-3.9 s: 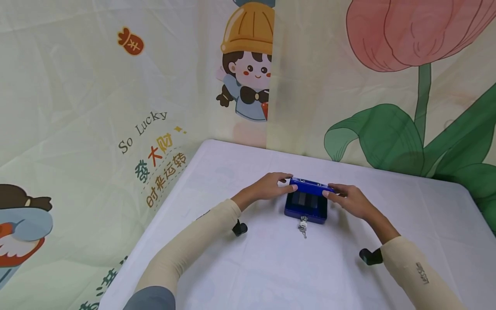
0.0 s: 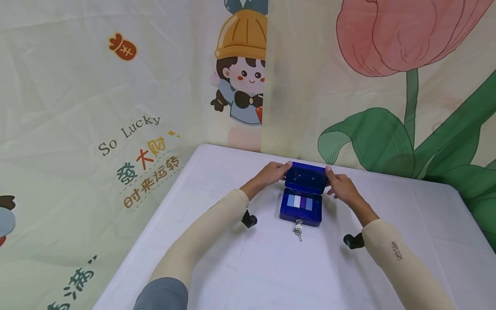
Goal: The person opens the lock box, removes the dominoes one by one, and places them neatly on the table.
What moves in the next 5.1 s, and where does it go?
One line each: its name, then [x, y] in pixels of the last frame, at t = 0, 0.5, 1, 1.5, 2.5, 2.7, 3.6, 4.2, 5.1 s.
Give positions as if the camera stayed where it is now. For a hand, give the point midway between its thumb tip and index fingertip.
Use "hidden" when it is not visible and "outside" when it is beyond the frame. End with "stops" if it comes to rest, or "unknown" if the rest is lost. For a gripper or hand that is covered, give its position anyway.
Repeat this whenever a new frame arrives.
left hand: [278, 167] [277, 166] [276, 168] [270, 182] [270, 201] stops
right hand: [311, 174] [312, 174] [313, 174] [318, 175] [300, 189] [294, 195] [280, 202] [276, 204] [274, 204]

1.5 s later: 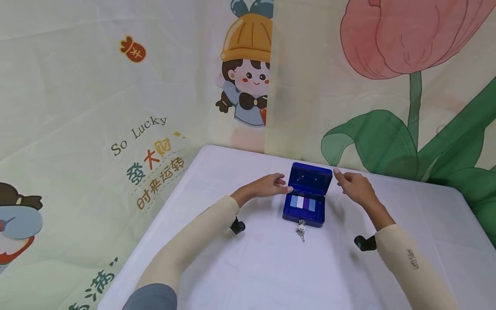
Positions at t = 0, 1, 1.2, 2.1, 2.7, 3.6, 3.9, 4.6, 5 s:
left hand: [274, 182] [274, 201] stops
right hand: [322, 175] [303, 188] [298, 194] [283, 202] [280, 204] [278, 203] stops

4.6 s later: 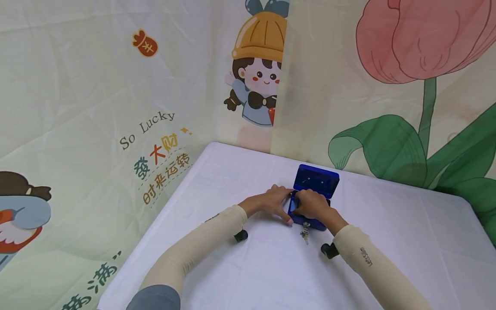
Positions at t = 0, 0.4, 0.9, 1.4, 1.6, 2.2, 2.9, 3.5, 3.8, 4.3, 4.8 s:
light blue domino: [294, 205] [293, 205] [293, 205] [293, 205] [293, 205] [294, 205] [294, 205] [299, 205] [300, 205] [301, 206] [308, 206]
right hand: [280, 206] [279, 205] [280, 205] [279, 206] [279, 206] [279, 205] [279, 205] [282, 205] [284, 205] [285, 205] [291, 206]

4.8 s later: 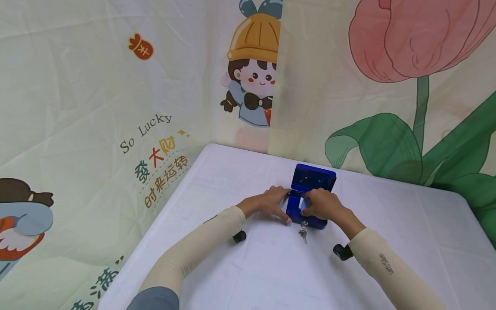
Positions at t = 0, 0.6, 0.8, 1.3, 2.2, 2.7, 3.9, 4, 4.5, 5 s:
light blue domino: [305, 206] [311, 206] [313, 206] [317, 208] [326, 208] [332, 207] [336, 213] stops
right hand: [289, 206] [295, 207] [297, 208] [302, 209] [311, 209] [316, 210] [321, 214] stops

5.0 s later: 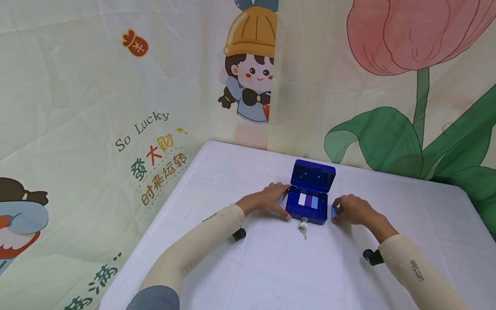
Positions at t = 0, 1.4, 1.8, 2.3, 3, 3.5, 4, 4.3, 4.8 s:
right hand: [319, 214] [319, 214] [319, 214] [318, 211] [311, 203] [300, 200] [294, 201] [291, 201] [289, 201]

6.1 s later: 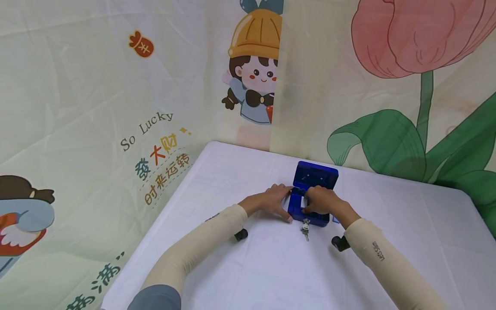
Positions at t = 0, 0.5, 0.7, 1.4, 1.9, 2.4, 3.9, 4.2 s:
right hand: [290, 205] [289, 204] [288, 204] [285, 204] [281, 206] [279, 205] stops

